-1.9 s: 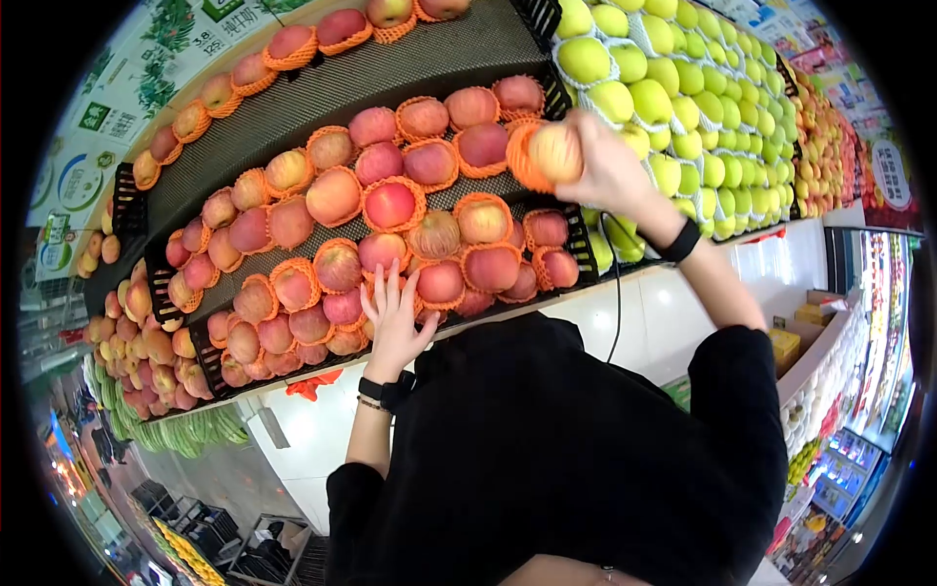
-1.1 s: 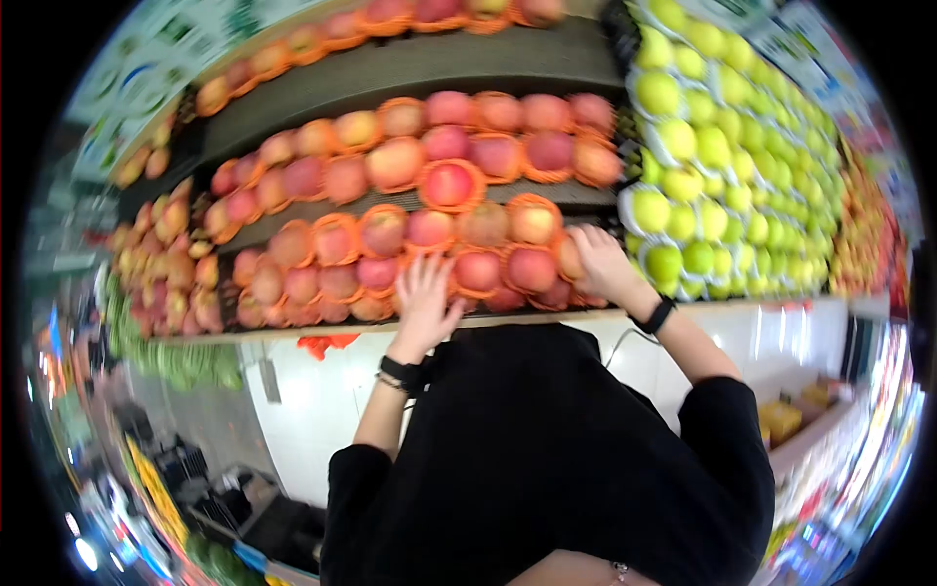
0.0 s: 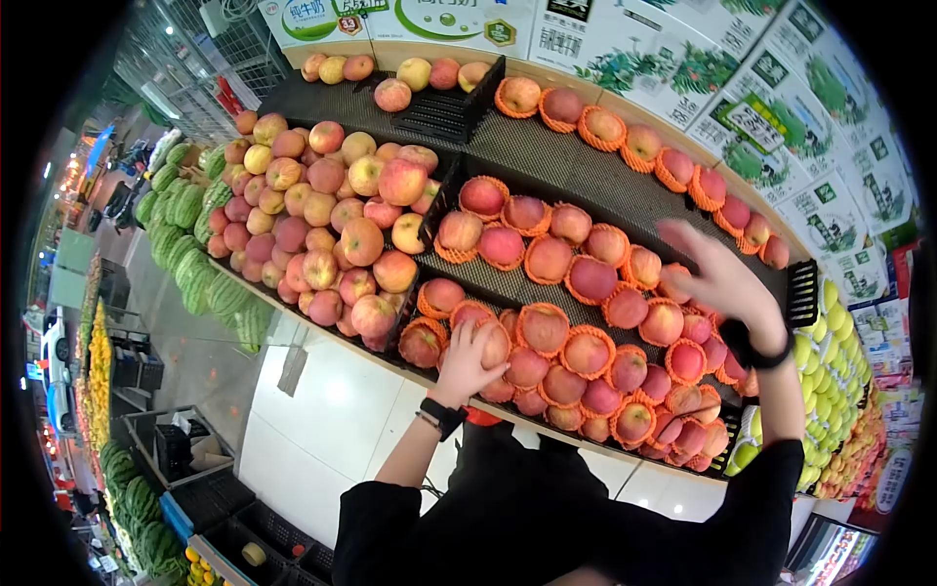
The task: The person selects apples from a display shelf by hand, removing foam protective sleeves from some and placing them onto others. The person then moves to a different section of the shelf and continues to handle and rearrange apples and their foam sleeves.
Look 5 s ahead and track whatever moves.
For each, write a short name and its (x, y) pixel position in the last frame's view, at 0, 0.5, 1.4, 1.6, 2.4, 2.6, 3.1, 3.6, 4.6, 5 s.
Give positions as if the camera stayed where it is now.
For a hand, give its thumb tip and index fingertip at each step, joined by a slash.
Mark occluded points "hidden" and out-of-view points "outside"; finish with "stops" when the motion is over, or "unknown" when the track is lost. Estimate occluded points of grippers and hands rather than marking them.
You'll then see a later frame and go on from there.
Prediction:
apple in orange foam sleeve: (518, 97) (515, 98) (491, 134) (434, 274) (446, 326) (445, 325) (445, 324) (446, 326) (436, 326) (436, 326)
red apple in orange foam sleeve: (561, 107) (561, 107) (561, 107) (561, 107) (561, 107) (561, 108) (555, 121) (496, 262) (505, 306) (500, 305)
left hand: (506, 365)/(494, 322) (496, 366)/(501, 324) (469, 350)/(450, 308) (425, 341)/(402, 308) (451, 343)/(446, 302) (447, 342)/(447, 303) (442, 342)/(446, 302) (445, 345)/(446, 303) (505, 326)/(501, 281) (507, 324)/(489, 270)
right hand: (668, 273)/(665, 228) (510, 110)/(515, 74) (491, 147)/(495, 102) (447, 287)/(438, 245) (529, 182)/(528, 145) (561, 128)/(565, 83) (557, 121)/(559, 88) (503, 281)/(504, 237) (601, 145)/(604, 104) (591, 134)/(593, 102)

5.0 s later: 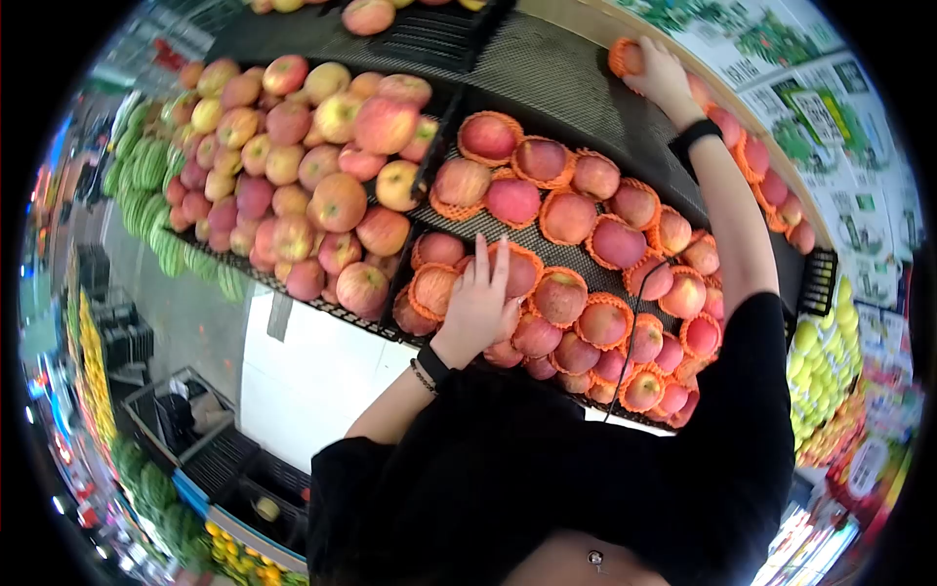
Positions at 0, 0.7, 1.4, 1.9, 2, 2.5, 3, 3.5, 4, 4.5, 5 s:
apple in orange foam sleeve: (628, 59) (429, 240) (458, 250) stops
red apple in orange foam sleeve: (801, 234) (801, 234) (801, 234) (801, 234) (801, 234) (801, 234) (801, 234) (793, 223) (788, 367) (720, 427) (753, 417)
left hand: (522, 300)/(502, 238) (448, 324)/(450, 311) (466, 276)/(448, 232) (605, 355)/(624, 324) (631, 382)/(658, 353) (676, 398)/(692, 369) (684, 428)/(707, 406) (688, 419)/(707, 402) (728, 405)/(732, 380) (719, 409)/(720, 397) (723, 435)/(720, 420)
right hand: (627, 71)/(634, 36) (437, 262)/(434, 227) (583, 381)/(576, 345) (812, 427)/(816, 414) (827, 451)/(831, 439) (790, 443)/(790, 436) (804, 326)/(823, 292) (786, 237)/(802, 209) (784, 388)/(801, 353) (713, 452)/(753, 419) (742, 431)/(769, 408)

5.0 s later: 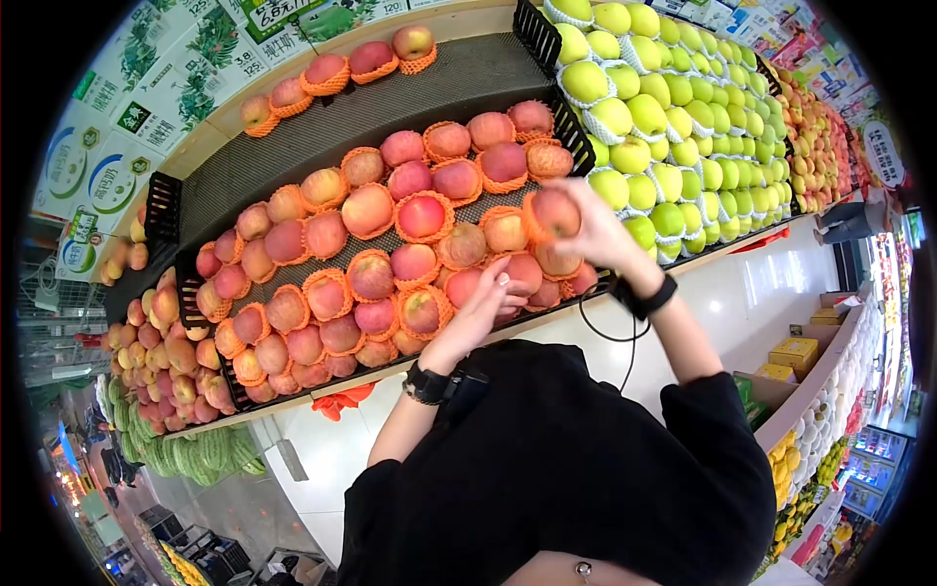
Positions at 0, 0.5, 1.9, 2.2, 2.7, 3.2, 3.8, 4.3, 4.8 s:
left hand: (498, 274)/(513, 260) (443, 317)/(456, 314) (418, 374)/(423, 367) (435, 373)/(440, 364) (424, 371)/(427, 361) (496, 383)/(502, 373) (694, 360)/(696, 347) (726, 327)/(735, 325) (768, 280)/(773, 275)
right hand: (552, 242)/(549, 184) (565, 226)/(534, 202) (563, 230)/(544, 204) (554, 222)/(546, 182) (607, 256)/(595, 246) (580, 391)/(566, 392) (683, 409)/(676, 412) (691, 388)/(692, 386) (767, 331)/(764, 344)

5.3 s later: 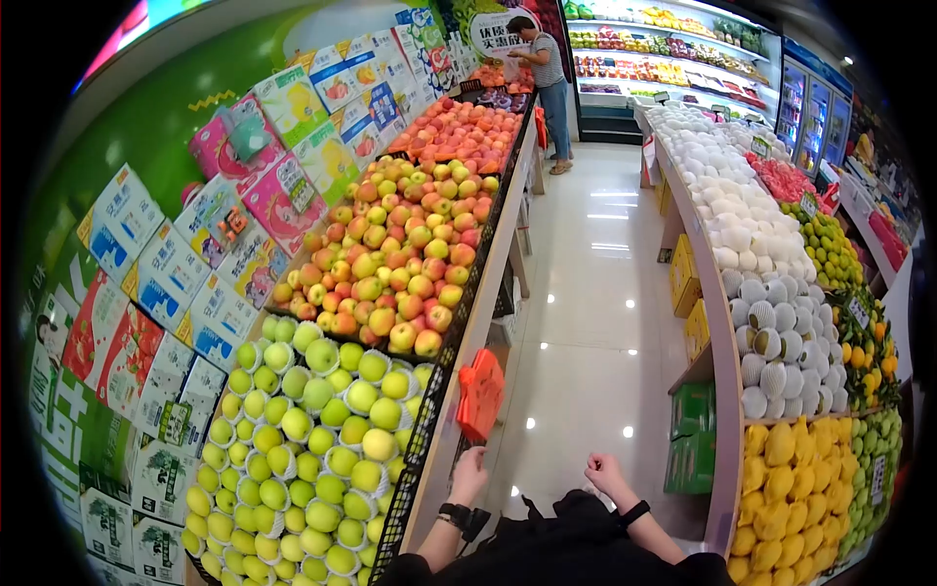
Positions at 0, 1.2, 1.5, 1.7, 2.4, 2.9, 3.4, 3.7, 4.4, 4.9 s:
red-yellow apple in orange foam sleeve: hidden hidden hidden hidden (479, 118) (474, 127) (468, 119) (475, 132) (474, 139) (475, 141)
left hand: (481, 469)/(485, 449) (542, 255)/(548, 248) (529, 230)/(533, 228) (544, 190)/(546, 192) (507, 143)/(507, 140) (487, 136)/(478, 130) (477, 134)/(460, 125) (480, 142)/(465, 133) stops
right hand: (588, 472)/(595, 471) (594, 262)/(588, 261) (588, 210)/(582, 211) (585, 184)/(580, 187) (522, 149)/(513, 146) (483, 138)/(467, 130) (473, 121)/(461, 126) (483, 135)/(467, 135) (482, 141)/(467, 135) (489, 134)/(473, 124)

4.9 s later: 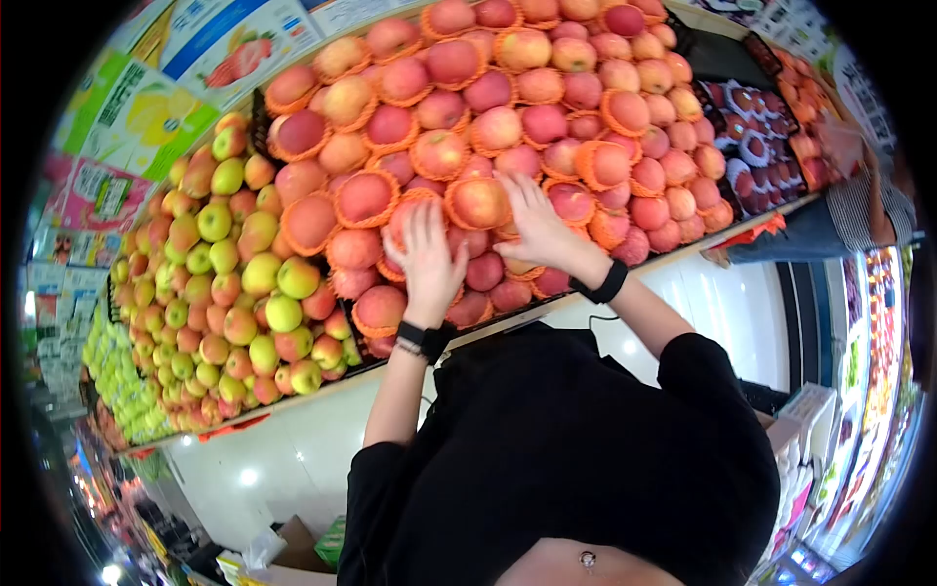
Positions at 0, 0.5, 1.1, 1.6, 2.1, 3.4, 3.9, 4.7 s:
left hand: (464, 244)/(436, 200) (495, 292)/(480, 290) (453, 347)/(428, 356) (486, 307)/(461, 320) (519, 288)/(508, 301) (504, 306)/(488, 316) (526, 305)/(502, 310) (750, 320)/(755, 323)
right hand: (501, 245)/(500, 171) (500, 282)/(506, 274) (476, 356)/(476, 343) (627, 151)/(653, 127) (609, 121)/(637, 83) (617, 190)/(603, 135) (566, 339)/(555, 349) (736, 361)/(731, 366)

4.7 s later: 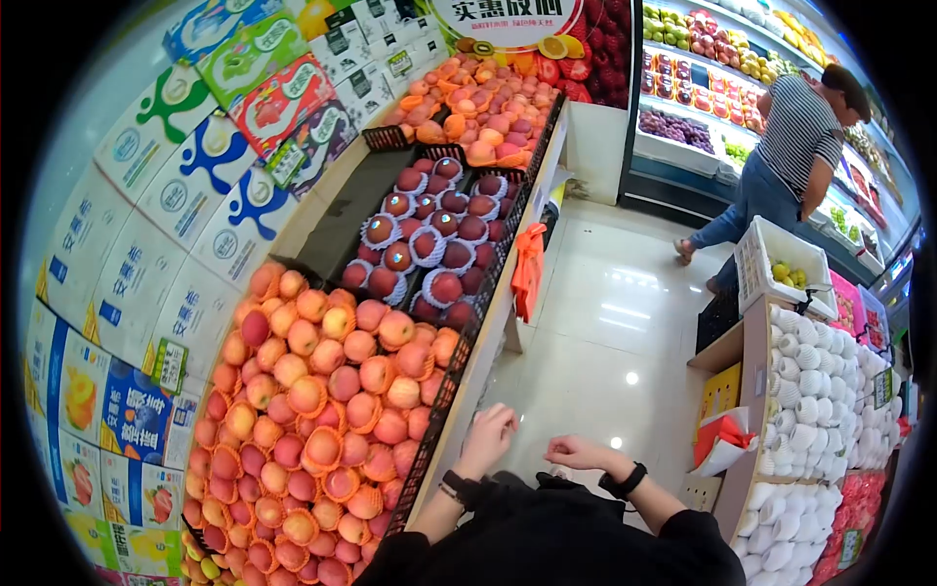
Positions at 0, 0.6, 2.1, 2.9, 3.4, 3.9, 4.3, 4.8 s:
empty orange foam sleeve: hidden hidden (455, 66) (457, 69) (485, 72) (480, 60) (474, 76) (488, 60)
left hand: (506, 428)/(511, 426) (533, 254)/(542, 249) (508, 114)/(507, 113) (463, 117)/(443, 127) (476, 120)/(453, 115) (467, 118)/(445, 124) (466, 124)/(448, 129) (496, 82)/(475, 75)
right hand: (544, 458)/(551, 460) (583, 291)/(586, 297) (542, 102)/(542, 106) (461, 77)/(456, 77) (491, 82)/(485, 81) (483, 69)/(482, 65) (464, 88)/(466, 81) (496, 74)/(487, 76)

